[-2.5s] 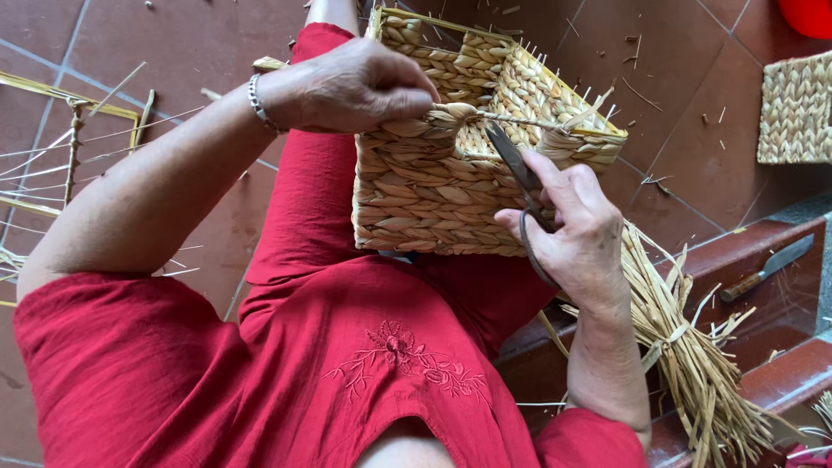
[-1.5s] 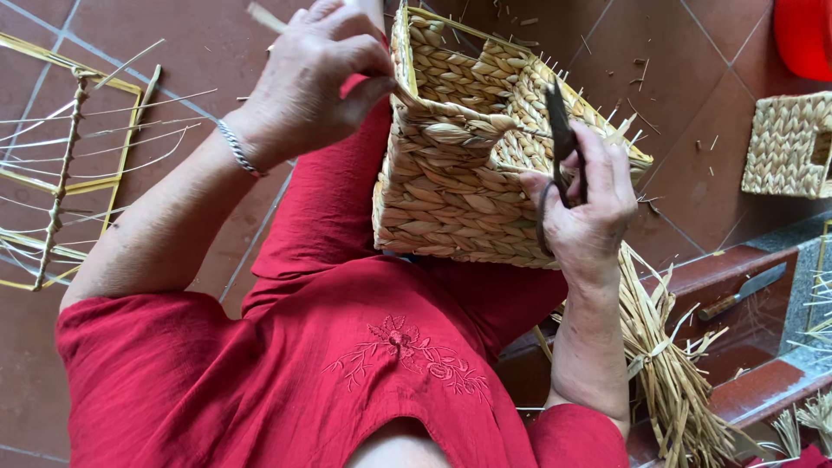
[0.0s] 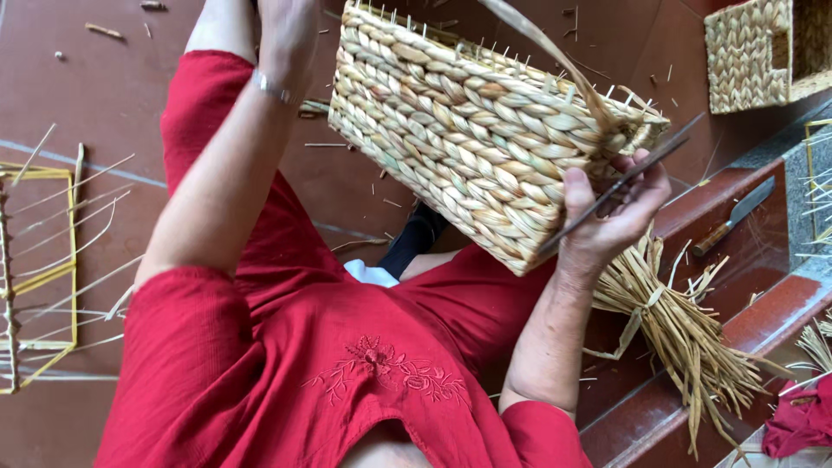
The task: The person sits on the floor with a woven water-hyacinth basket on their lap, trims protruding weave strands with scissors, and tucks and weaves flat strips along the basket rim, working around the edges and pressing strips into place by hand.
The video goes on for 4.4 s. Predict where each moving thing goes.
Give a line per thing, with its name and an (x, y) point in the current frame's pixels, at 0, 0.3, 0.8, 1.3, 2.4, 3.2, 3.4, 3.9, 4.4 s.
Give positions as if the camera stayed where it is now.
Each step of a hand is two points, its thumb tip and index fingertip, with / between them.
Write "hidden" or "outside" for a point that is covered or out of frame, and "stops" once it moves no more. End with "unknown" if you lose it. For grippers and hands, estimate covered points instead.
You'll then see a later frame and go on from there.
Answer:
woven water-hyacinth basket with yellow rim: (487, 137) (489, 134) (402, 110) (419, 107) (423, 109) (418, 109) (416, 107) stops
dark metal scissors: (621, 185) (635, 182) (584, 140) (565, 145) (553, 155) (547, 156) (545, 151) stops
left hand: outside (355, 56)/(342, 53) (272, 96)/(246, 51) (289, 105)/(260, 72) (505, 147)/(538, 131) (489, 141)/(534, 116) (485, 136)/(520, 112) (472, 152)/(509, 133) (480, 142)/(509, 133)
right hand: (574, 171)/(645, 153) (593, 175)/(656, 151) (577, 121)/(575, 121) (558, 126)/(554, 127) (529, 139)/(547, 137) (520, 136)/(546, 137) (517, 132)/(546, 135) stops

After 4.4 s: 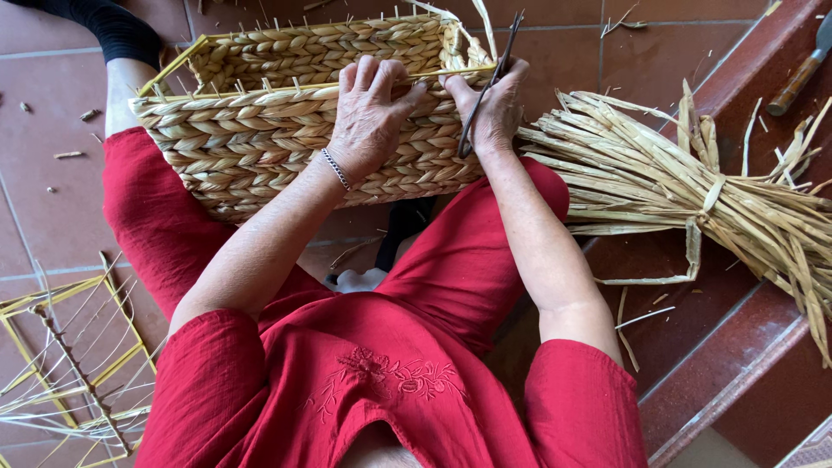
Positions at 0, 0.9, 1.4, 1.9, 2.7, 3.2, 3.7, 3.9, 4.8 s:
woven water-hyacinth basket with yellow rim: (312, 114) (312, 112) (321, 118) (319, 116) (330, 122) (327, 121) (322, 110) (324, 112) (329, 106)
dark metal scissors: (491, 81) (492, 90) (498, 89) (501, 91) (503, 90) (504, 90) (504, 83) (506, 84) (509, 75)
left hand: (400, 115)/(424, 89) (423, 76)/(423, 64) (372, 61)/(373, 57) (401, 68)/(403, 74) (364, 73)/(363, 71) (379, 68)/(376, 70) (402, 82)/(392, 81) (394, 80)/(393, 73) (382, 84)/(369, 74)
right hand: (445, 75)/(501, 60) (444, 76)/(495, 56) (484, 57)/(492, 56) (489, 57)/(496, 54) (488, 59)/(497, 53) (486, 59)/(498, 54) (484, 47)/(497, 43) (485, 45)/(500, 40) (487, 38)/(500, 33)

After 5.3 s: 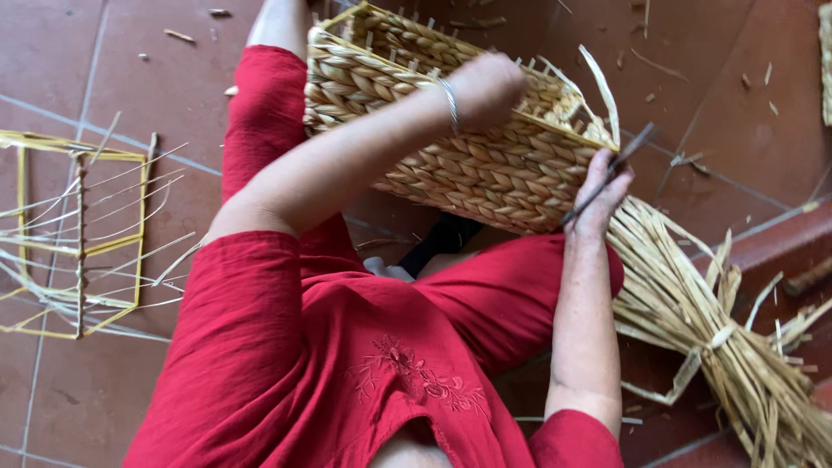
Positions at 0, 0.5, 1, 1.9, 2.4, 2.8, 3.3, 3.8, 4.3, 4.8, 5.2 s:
left hand: (514, 104)/(516, 107) (485, 70)/(472, 72) (433, 99)/(445, 82) (410, 127)/(439, 88) (414, 126)/(440, 85) (422, 132)/(439, 88) (415, 133)/(439, 90) (418, 130)/(439, 88) (404, 125)/(430, 76) (404, 124)/(439, 90) (411, 124)/(430, 81)
right hand: (614, 133)/(620, 135) (607, 143)/(618, 143) (608, 150)/(615, 148) (609, 145)/(617, 145) (610, 146)/(619, 146) (610, 148)/(618, 146) (612, 149)/(619, 148) stops

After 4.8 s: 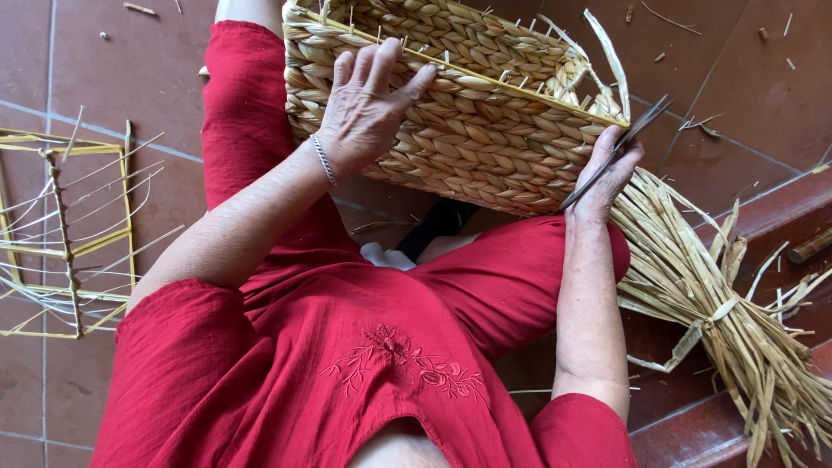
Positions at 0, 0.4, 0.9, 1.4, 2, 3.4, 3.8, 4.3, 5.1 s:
woven water-hyacinth basket with yellow rim: (445, 104) (448, 102) (448, 102) (450, 100) (451, 100) (454, 95) (455, 94) stops
left hand: (394, 105)/(431, 67) (402, 104)/(420, 56) (383, 105)/(395, 39) (382, 105)/(406, 49) (367, 101)/(371, 44) (358, 85)/(356, 14) (355, 84)/(366, 26) (357, 89)/(357, 26) (335, 67)/(326, 8)

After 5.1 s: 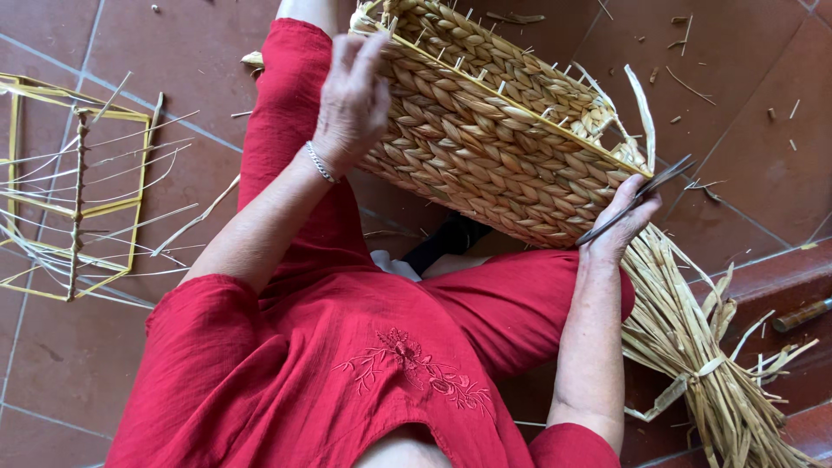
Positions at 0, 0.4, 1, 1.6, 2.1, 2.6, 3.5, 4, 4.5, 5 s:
woven water-hyacinth basket with yellow rim: (491, 127) (488, 126) (494, 123) (494, 122) (484, 130) (481, 140) (465, 127) (464, 142) (465, 131) (475, 137)
dark metal scissors: (638, 199) (641, 198) (641, 195) (641, 196) (640, 202) (644, 211) (607, 203) (641, 200) (555, 177) (486, 169)
left hand: (379, 84)/(385, 29) (363, 73)/(395, 31) (387, 95)/(394, 35) (400, 98)/(393, 41) unknown
right hand: (644, 169)/(647, 170) (647, 170)/(649, 170) (647, 167)/(651, 168) (647, 164)/(652, 166) (649, 167)/(655, 167) (652, 187)/(646, 182) (592, 184)/(606, 183) (622, 183)/(633, 189) (535, 180)/(552, 153) (473, 179)/(479, 153)

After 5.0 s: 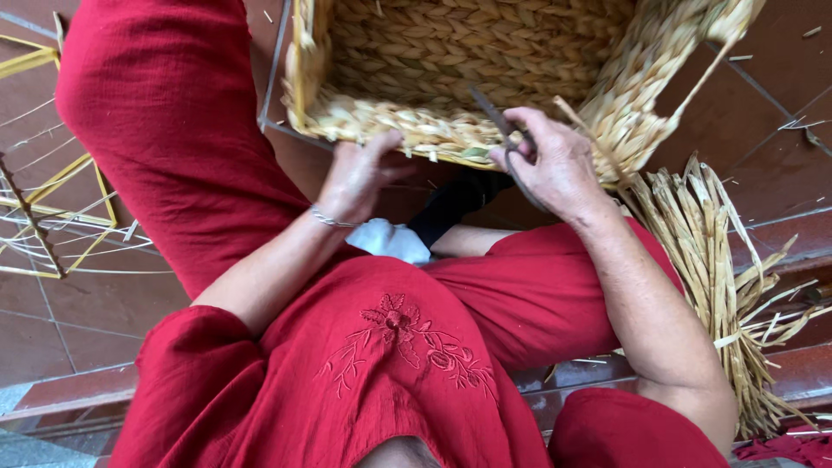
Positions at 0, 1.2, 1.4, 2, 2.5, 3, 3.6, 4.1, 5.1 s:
woven water-hyacinth basket with yellow rim: (501, 78) (493, 49) (492, 49) (491, 49) (498, 54) (494, 57) (491, 54) (490, 61) (462, 90)
dark metal scissors: (510, 143) (506, 134) (506, 135) (472, 152) (557, 118) (505, 127) (473, 131) (468, 130) (579, 159)
left hand: (389, 131)/(393, 122) (400, 125)/(415, 124) (400, 126)/(414, 124) (404, 132)/(415, 125) (403, 135)/(411, 129) (391, 128)/(403, 127) (394, 132)/(399, 127) (392, 136)/(395, 129) (513, 141)/(519, 134)
right hand: (489, 157)/(503, 117) (490, 151)/(469, 128) (487, 156)/(468, 133) (471, 168)/(477, 146) (511, 139)/(498, 118) (483, 142)/(478, 119) (456, 146)/(446, 119) (456, 147)/(445, 123) (547, 190)/(597, 146)

